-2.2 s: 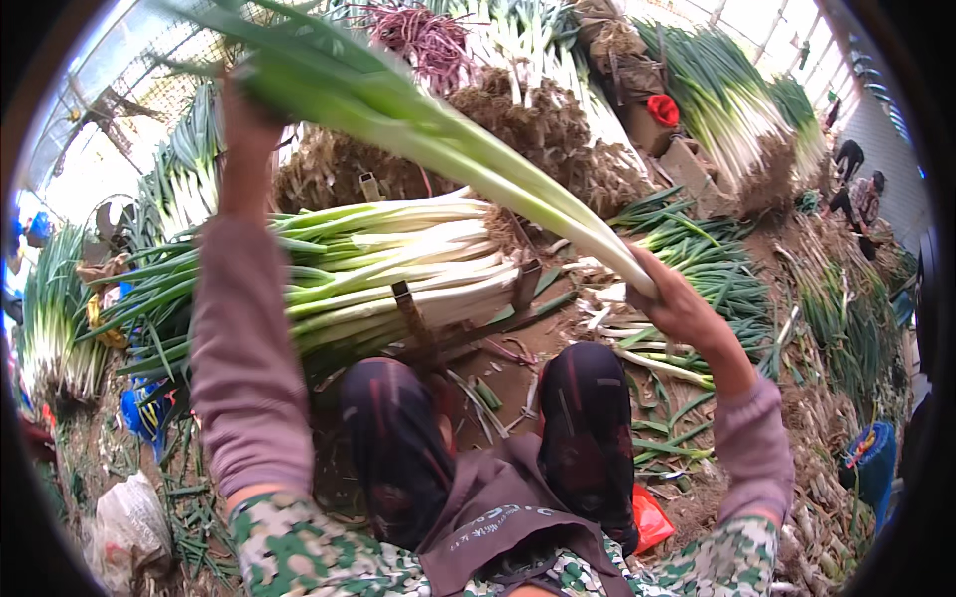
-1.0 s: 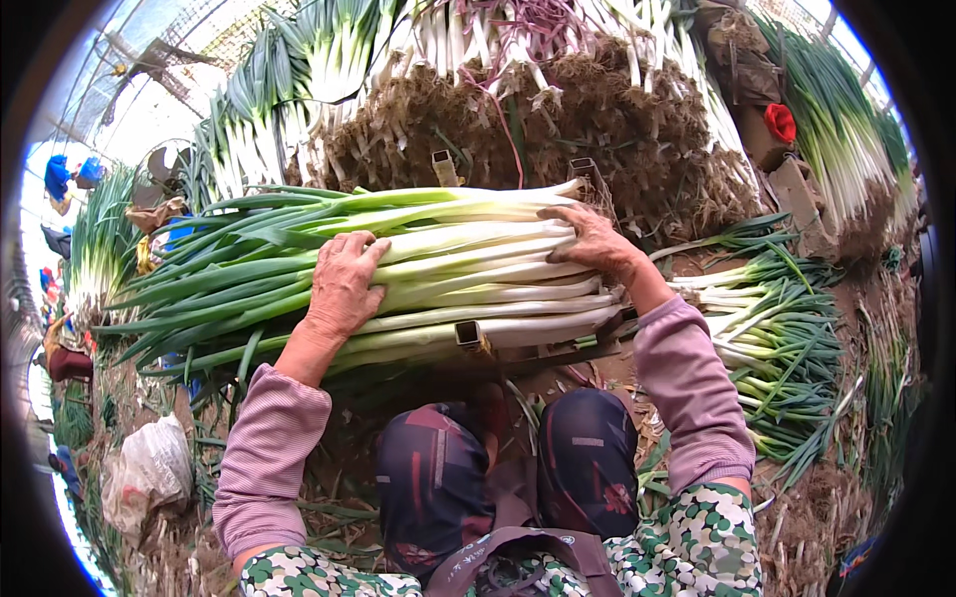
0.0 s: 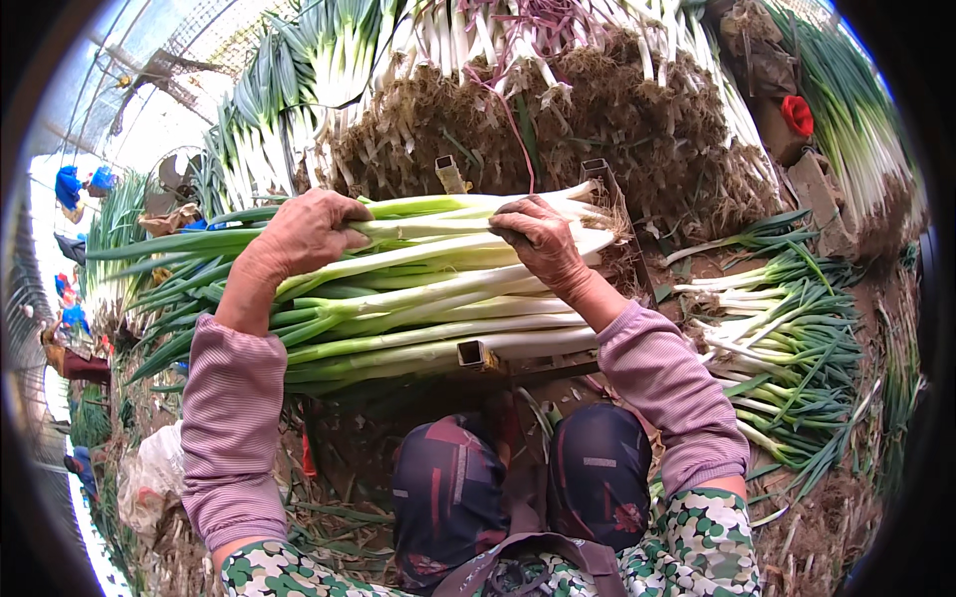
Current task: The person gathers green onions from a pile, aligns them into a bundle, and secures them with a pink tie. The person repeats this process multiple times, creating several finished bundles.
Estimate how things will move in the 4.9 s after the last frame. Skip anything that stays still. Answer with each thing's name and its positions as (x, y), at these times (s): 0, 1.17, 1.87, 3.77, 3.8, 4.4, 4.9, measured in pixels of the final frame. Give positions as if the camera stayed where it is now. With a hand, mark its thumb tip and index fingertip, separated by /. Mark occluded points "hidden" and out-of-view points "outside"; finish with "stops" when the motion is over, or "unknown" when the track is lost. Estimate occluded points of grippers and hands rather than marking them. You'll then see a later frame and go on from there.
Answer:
handful of green onions: (400, 231) (430, 236) (427, 236) (440, 241) stops
left hand: (363, 239)/(366, 222) (354, 267)/(359, 241) (363, 260)/(383, 232) (394, 278)/(419, 248) (393, 277)/(417, 247) (390, 258)/(400, 241) (392, 252)/(399, 239)
right hand: (498, 233)/(494, 217) (834, 328)/(832, 318) (561, 243)/(558, 225) (578, 238)/(573, 225) (577, 237)/(571, 226) (577, 235)/(570, 229) (568, 232)/(566, 225)

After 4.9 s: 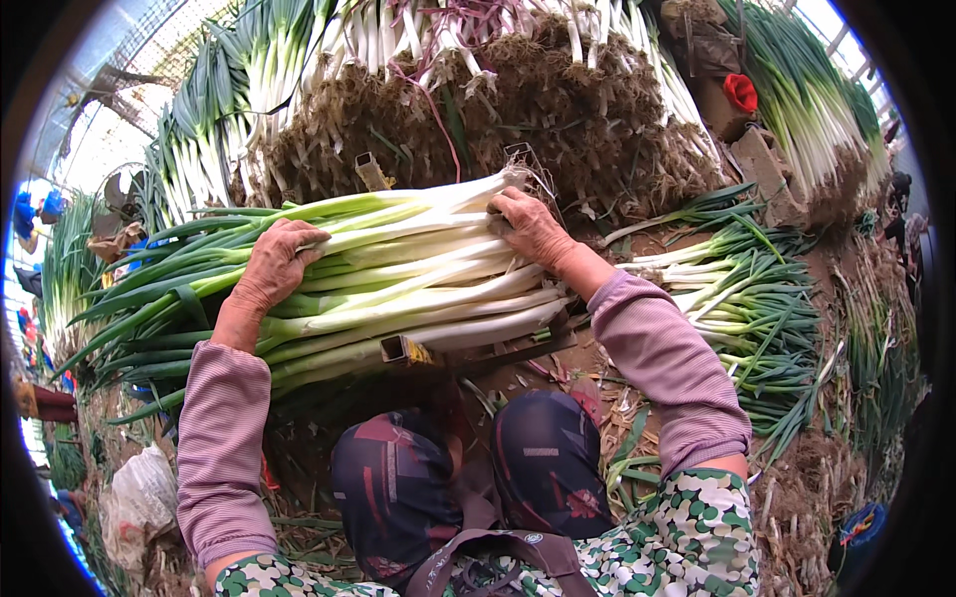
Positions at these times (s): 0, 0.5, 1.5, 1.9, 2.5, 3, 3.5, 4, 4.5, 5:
handful of green onions: (361, 234) (364, 232) (342, 249) (341, 260) (344, 248) (301, 240) (357, 218) hidden hidden hidden
left hand: (319, 253)/(325, 239) (320, 245)/(324, 232) (300, 337)/(299, 308) (304, 296)/(304, 272) (309, 271)/(335, 243) (366, 290)/(371, 252) (344, 240)/(334, 209) (313, 247)/(311, 219) (330, 246)/(319, 219) (339, 240)/(325, 217)
right hand: (495, 218)/(493, 211) (501, 214)/(499, 209) (486, 285)/(484, 267) (455, 254)/(462, 210) (474, 237)/(478, 207) (437, 205)/(452, 176) (410, 206)/(435, 185) (666, 270)/(669, 273) (668, 267)/(690, 296) (684, 269)/(682, 273)

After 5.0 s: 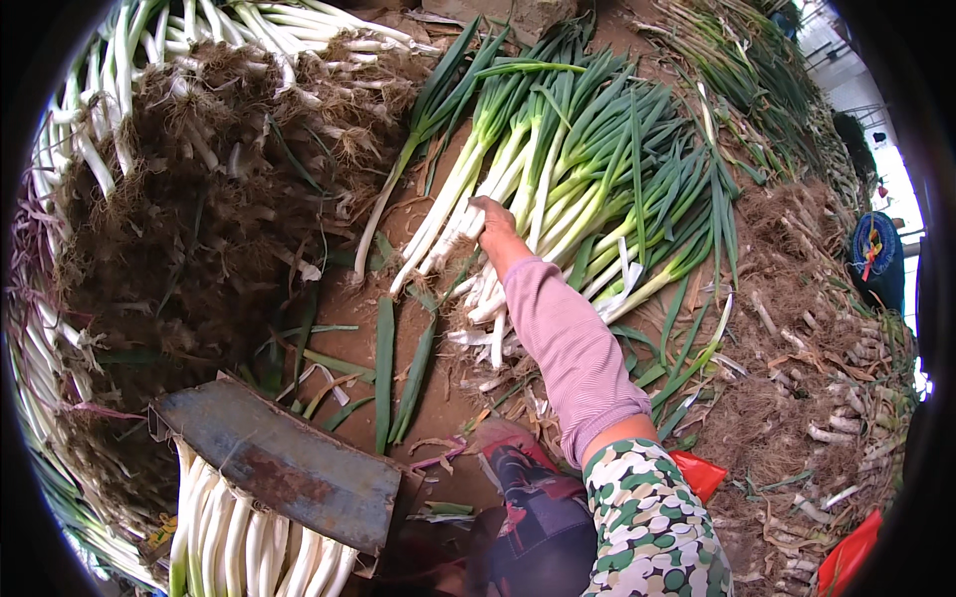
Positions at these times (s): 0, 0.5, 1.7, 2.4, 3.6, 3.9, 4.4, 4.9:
handful of green onions: (503, 172) (513, 209) hidden hidden hidden hidden hidden hidden
left hand: outside outside (284, 586)/(225, 531) outside/(273, 592) outside/(289, 591) outside outside unknown
right hand: (471, 196)/(472, 198) (482, 233)/(468, 235) (656, 590)/(669, 592) (633, 570)/(645, 564) (714, 405)/(708, 401) (679, 466)/(679, 419) (673, 459)/(686, 400) outside

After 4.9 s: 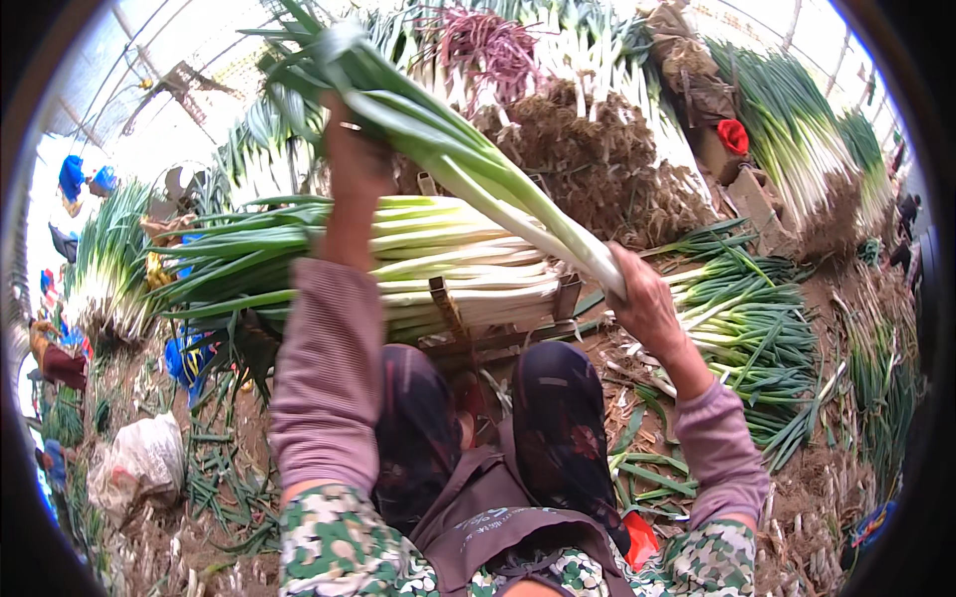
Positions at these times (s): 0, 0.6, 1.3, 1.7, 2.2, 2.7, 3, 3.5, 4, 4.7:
handful of green onions: (456, 157) (376, 285) (360, 284) (376, 248) (368, 293) (388, 317) (377, 308) (381, 310) (365, 310) (381, 298)
left hand: (328, 98)/(362, 90) (208, 337)/(208, 339) (349, 317)/(304, 311) (339, 307)/(334, 298) (237, 288)/(236, 292) (154, 352)/(138, 350) (365, 346)/(363, 302) (350, 348)/(347, 303) (287, 339)/(291, 300) (261, 301)/(269, 283)
right hand: (610, 291)/(611, 243) (499, 273)/(489, 251) (495, 266)/(496, 255) (507, 248)/(504, 238) (504, 278)/(499, 264) (510, 288)/(503, 274) (502, 290)/(497, 275) (496, 296)/(492, 284) (501, 295)/(502, 283) (504, 292)/(504, 279)

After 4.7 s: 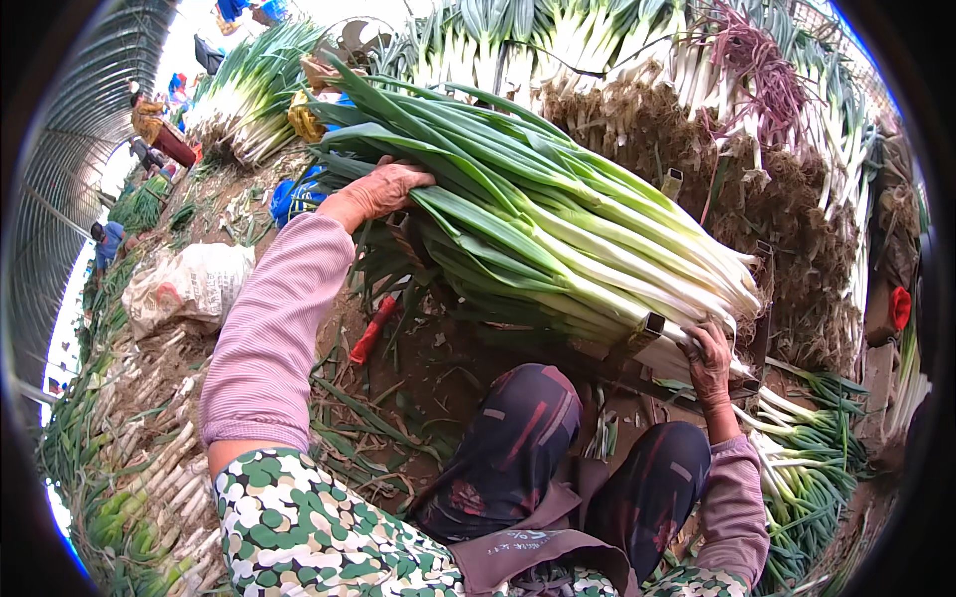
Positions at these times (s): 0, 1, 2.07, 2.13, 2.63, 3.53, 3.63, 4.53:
handful of green onions: (560, 276) (554, 272) (618, 290) (606, 293) hidden hidden hidden hidden
handful of green onions: hidden hidden hidden (803, 453) (794, 455) (792, 437) (791, 440) (785, 460)
left hand: (412, 201)/(431, 186) (530, 292)/(544, 267) (569, 294)/(591, 241) (580, 296)/(597, 240) (547, 276)/(568, 228) (583, 284)/(587, 233) (582, 284)/(584, 232) (571, 278)/(571, 227)
right hand: (680, 344)/(687, 331) (652, 311)/(665, 276) (665, 326)/(695, 294) (668, 335)/(694, 302) (770, 448)/(775, 455) (766, 418)/(767, 426) (765, 422)/(764, 430) (763, 449)/(762, 469)

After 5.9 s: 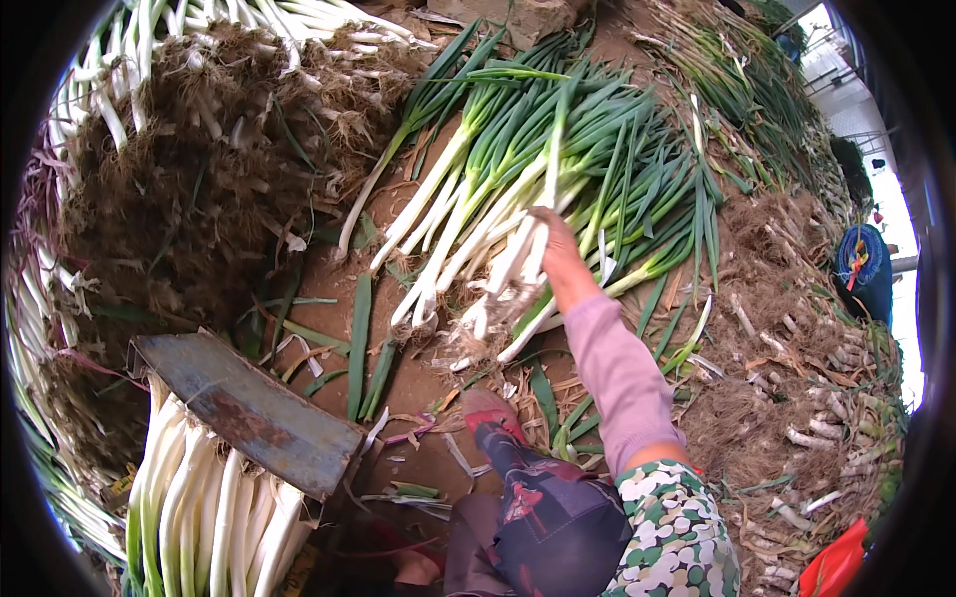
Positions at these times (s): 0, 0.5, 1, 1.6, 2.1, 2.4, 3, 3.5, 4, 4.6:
handful of green onions: (548, 187) (588, 270) (551, 278) hidden outside outside hidden outside outside outside
left hand: outside outside outside outside/(203, 594) outside outside outside outside outside outside
right hand: (531, 210)/(527, 212) (583, 332)/(571, 335) (568, 295)/(540, 294) unknown

